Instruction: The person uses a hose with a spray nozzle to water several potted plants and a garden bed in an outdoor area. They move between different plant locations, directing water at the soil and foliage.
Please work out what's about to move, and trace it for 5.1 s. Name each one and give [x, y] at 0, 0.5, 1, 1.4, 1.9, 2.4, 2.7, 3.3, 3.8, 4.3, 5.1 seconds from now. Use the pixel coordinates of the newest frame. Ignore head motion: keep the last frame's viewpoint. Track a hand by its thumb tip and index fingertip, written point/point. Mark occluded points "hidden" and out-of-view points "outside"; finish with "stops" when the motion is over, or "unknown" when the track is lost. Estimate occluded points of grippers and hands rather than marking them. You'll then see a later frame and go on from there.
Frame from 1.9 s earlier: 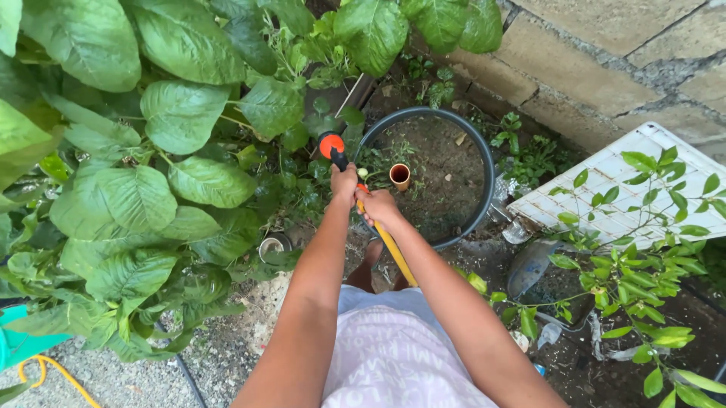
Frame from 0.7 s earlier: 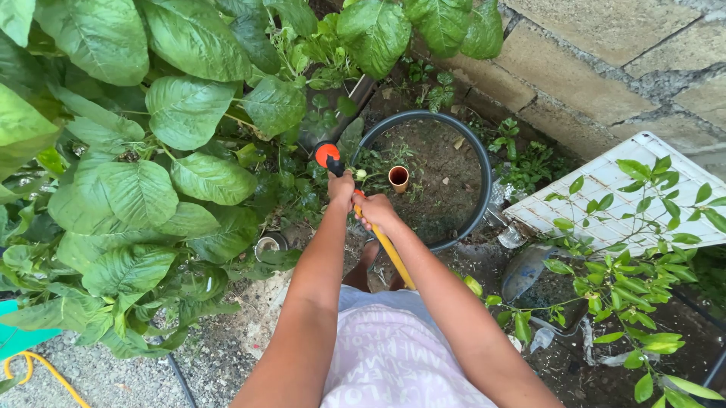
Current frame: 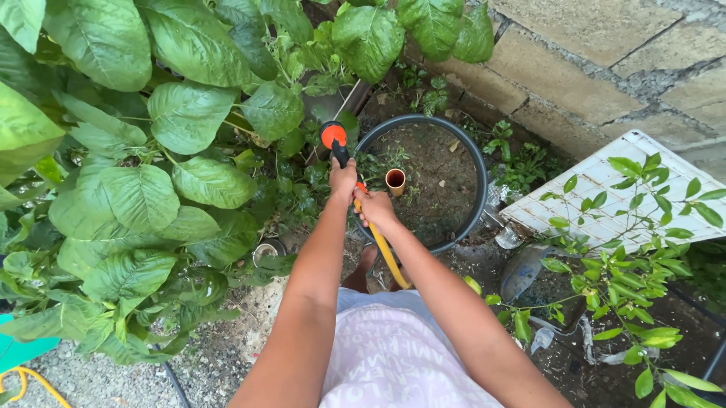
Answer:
yellow garden hose with orange and black spray nozzle: [338, 148] [329, 145] [328, 149] [326, 151] [332, 157] [341, 158] [341, 159] [342, 164] [346, 160] [345, 162] [332, 167]
left hand: [360, 155]/[339, 155] [349, 150]/[328, 151] [345, 153]/[324, 154] [345, 156]/[324, 157] [350, 162]/[331, 163] [359, 165]/[341, 164] [358, 166]/[339, 165] [359, 170]/[341, 168] [364, 169]/[346, 166] [363, 171]/[345, 169] [350, 173]/[332, 174]
right hand: [356, 190]/[356, 200] [358, 185]/[360, 194] [356, 189]/[359, 198] [353, 191]/[357, 199] [354, 196]/[356, 207] [355, 200]/[355, 211] stops

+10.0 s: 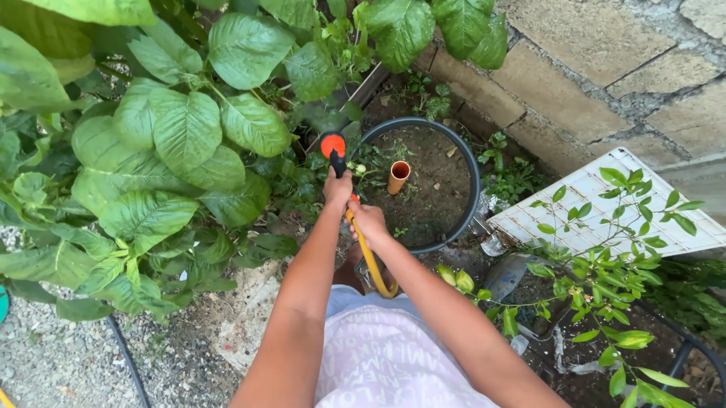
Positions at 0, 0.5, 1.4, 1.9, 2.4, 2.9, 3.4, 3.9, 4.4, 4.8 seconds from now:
yellow garden hose with orange and black spray nozzle: [336, 159] [337, 159] [346, 195] [303, 290] [268, 345] [234, 355] [180, 368] outside outside outside
left hand: [353, 168]/[336, 165] [356, 166]/[338, 164] [362, 210]/[344, 200] [332, 297]/[311, 296] [311, 347]/[279, 347] [266, 364]/[240, 362] [209, 372]/[190, 363] outside outside outside
right hand: [350, 199]/[347, 212] [354, 197]/[352, 210] [357, 247]/[353, 255] [355, 333]/[360, 339] [333, 377]/[340, 381] [294, 384]/[302, 392] outside outside outside outside

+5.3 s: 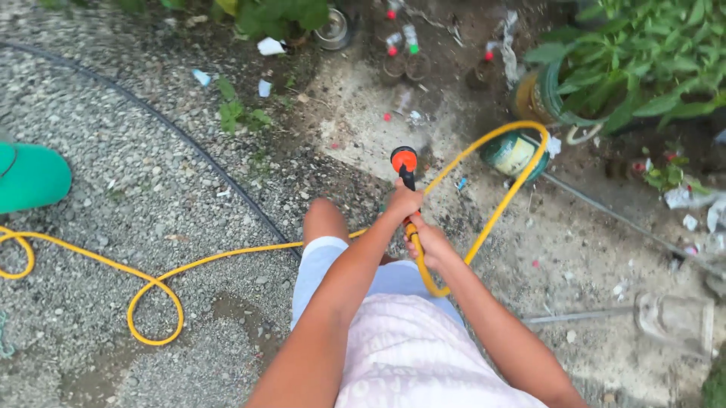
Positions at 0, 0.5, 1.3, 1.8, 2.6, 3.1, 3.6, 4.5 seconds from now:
yellow garden hose with orange and black spray nozzle: [406, 172] [292, 156] outside outside outside outside outside outside
left hand: [421, 190]/[399, 181] [314, 172]/[297, 161] [22, 63]/outside outside outside outside outside outside
right hand: [412, 211]/[409, 230] [307, 200]/[310, 217] [20, 103]/[29, 134] outside outside outside outside outside

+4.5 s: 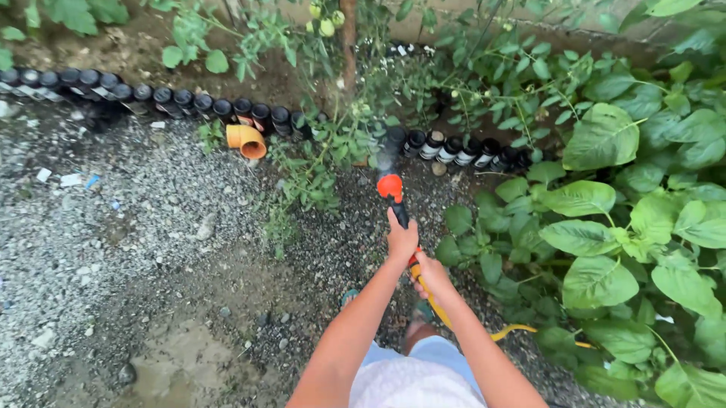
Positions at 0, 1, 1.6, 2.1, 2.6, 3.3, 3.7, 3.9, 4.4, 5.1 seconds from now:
yellow garden hose with orange and black spray nozzle: [396, 203] [392, 236] [424, 193] [455, 182] [458, 186] [456, 184] [451, 181] [439, 193] [423, 193] [417, 204]
left hand: [412, 219]/[389, 208] [416, 244]/[383, 242] [445, 226]/[415, 205] [477, 230]/[448, 199] [481, 231]/[451, 200] [472, 221]/[446, 194] [469, 216]/[442, 195] [458, 219]/[431, 202] [448, 220]/[417, 206] [444, 224]/[412, 215]
right hand: [419, 250]/[412, 265] [421, 262]/[423, 280] [446, 254]/[440, 266] [468, 261]/[458, 266] [473, 263]/[462, 272] [469, 260]/[457, 269] [469, 254]/[457, 266] [463, 254]/[453, 270] stops

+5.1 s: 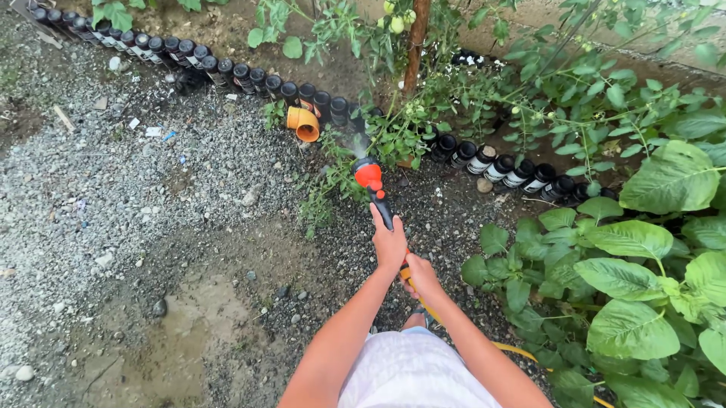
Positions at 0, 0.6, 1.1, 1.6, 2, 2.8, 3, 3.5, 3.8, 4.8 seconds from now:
yellow garden hose with orange and black spray nozzle: [375, 194] [379, 195] [408, 181] [435, 175] [438, 176] [439, 175] [440, 178] [415, 178] [415, 159] [422, 151]
left hand: [398, 218]/[372, 204] [394, 217]/[374, 207] [413, 203]/[400, 191] [430, 200]/[422, 183] [428, 200]/[421, 184] [429, 200]/[423, 182] [431, 203]/[426, 185] [406, 196]/[399, 183] [402, 181]/[397, 163] [411, 177]/[408, 157]
right hand: [407, 253]/[399, 265] [401, 249]/[394, 266] [406, 233]/[394, 246] [412, 229]/[396, 239] [406, 225]/[389, 234] [407, 229]/[389, 235] [404, 227]/[385, 232] [386, 218]/[366, 225] [381, 201]/[362, 206] [385, 197]/[362, 203]

